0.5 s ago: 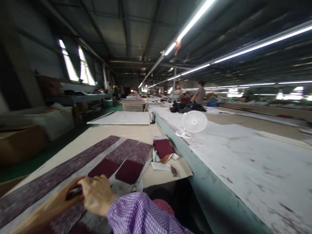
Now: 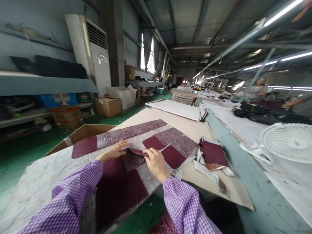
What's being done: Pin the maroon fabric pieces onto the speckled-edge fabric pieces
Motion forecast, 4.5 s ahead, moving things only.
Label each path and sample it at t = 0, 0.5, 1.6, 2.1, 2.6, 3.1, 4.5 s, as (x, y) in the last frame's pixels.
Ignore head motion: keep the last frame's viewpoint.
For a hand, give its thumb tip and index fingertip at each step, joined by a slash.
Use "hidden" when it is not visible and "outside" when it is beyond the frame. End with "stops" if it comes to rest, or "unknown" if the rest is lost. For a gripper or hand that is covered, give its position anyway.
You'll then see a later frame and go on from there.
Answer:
speckled and maroon fabric bundle: (136, 158) (138, 155) (137, 159) (132, 164) (138, 177) (178, 157) (170, 163)
maroon fabric strip with speckled section: hidden (114, 169) (115, 169) (113, 171) (109, 156) (137, 142) (136, 158)
maroon fabric piece: (118, 198) (118, 198) (118, 198) (118, 198) (102, 196) (124, 183) (124, 195)
right hand: (146, 157)/(143, 153) (149, 153)/(146, 149) (146, 158)/(142, 156) (143, 166)/(136, 163) (141, 171)/(135, 166) (186, 144)/(179, 139) (171, 151)/(163, 145)

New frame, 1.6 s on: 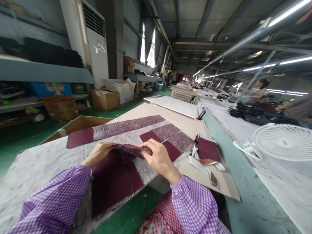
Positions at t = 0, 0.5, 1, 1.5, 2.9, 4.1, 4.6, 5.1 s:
speckled and maroon fabric bundle: (134, 151) (129, 156) (134, 168) (176, 150) (166, 156) (167, 153) (164, 157) (163, 157)
maroon fabric strip with speckled section: (111, 161) (109, 163) (106, 147) (136, 134) (133, 151) (138, 153) (129, 151) (128, 152)
maroon fabric piece: (115, 189) (115, 189) (99, 185) (122, 172) (120, 185) (121, 183) stops
left hand: (115, 147)/(117, 147) (110, 147)/(117, 147) (101, 134)/(109, 134) (128, 122)/(132, 123) (135, 142)/(139, 139) (139, 146)/(139, 145) (126, 143)/(121, 137) (123, 151)/(125, 148)
right hand: (144, 151)/(139, 149) (140, 158)/(133, 155) (138, 162)/(132, 157) (184, 137)/(178, 131) (168, 145)/(160, 139) (174, 147)/(181, 138) (179, 149)/(186, 143) (179, 149)/(185, 142)

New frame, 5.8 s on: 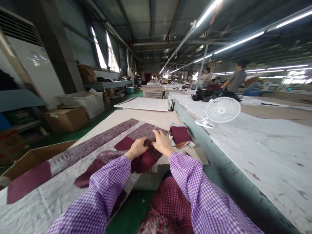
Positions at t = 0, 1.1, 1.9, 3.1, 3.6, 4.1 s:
speckled and maroon fabric bundle: (149, 156) (145, 143) (168, 143) (183, 152) (184, 155) (181, 157)
left hand: (147, 147)/(148, 142) (131, 143)/(131, 135) (149, 152)/(145, 152) (188, 180)/(185, 164) (176, 170)/(175, 167) (173, 161)/(167, 159)
right hand: (152, 143)/(153, 130) (150, 142)/(150, 142) (172, 138)/(170, 135) (186, 163)/(181, 156) (183, 157)/(181, 157) (178, 164)/(177, 158)

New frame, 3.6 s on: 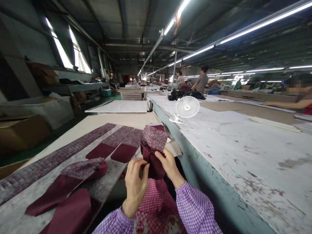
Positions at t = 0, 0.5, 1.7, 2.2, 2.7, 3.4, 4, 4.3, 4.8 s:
speckled and maroon fabric bundle: (154, 150) (151, 151) (152, 157) (176, 149) (193, 142) hidden hidden hidden hidden
maroon fabric piece: (71, 213) (71, 213) (71, 213) (71, 213) (71, 213) outside (32, 231) outside (58, 232)
left hand: (149, 165)/(148, 162) (146, 158)/(142, 157) (137, 157)/(136, 158) (146, 177)/(145, 177) (79, 206)/(83, 202) (66, 213)/(65, 191) (62, 202)/(69, 198) (60, 210)/(61, 208) (58, 223)/(53, 218)
right hand: (156, 152)/(155, 153) (150, 158)/(150, 154) (158, 148)/(156, 143) unknown

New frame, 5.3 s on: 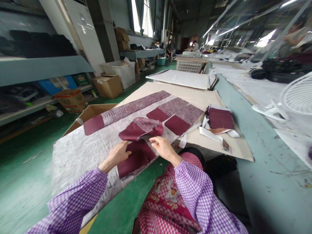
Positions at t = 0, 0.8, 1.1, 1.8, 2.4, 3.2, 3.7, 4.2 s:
left hand: (130, 152)/(129, 148) (129, 150)/(127, 151) (129, 150)/(128, 150) (127, 149)/(128, 145) (120, 145)/(121, 145) (112, 140)/(120, 150) (105, 134)/(117, 147) (121, 147)/(124, 148)
right hand: (152, 144)/(148, 141) (159, 152)/(155, 152) (160, 153)/(155, 153) (144, 159)/(150, 137) (147, 149)/(147, 140) (147, 152)/(146, 149) (147, 151)/(146, 150) (156, 145)/(153, 143)

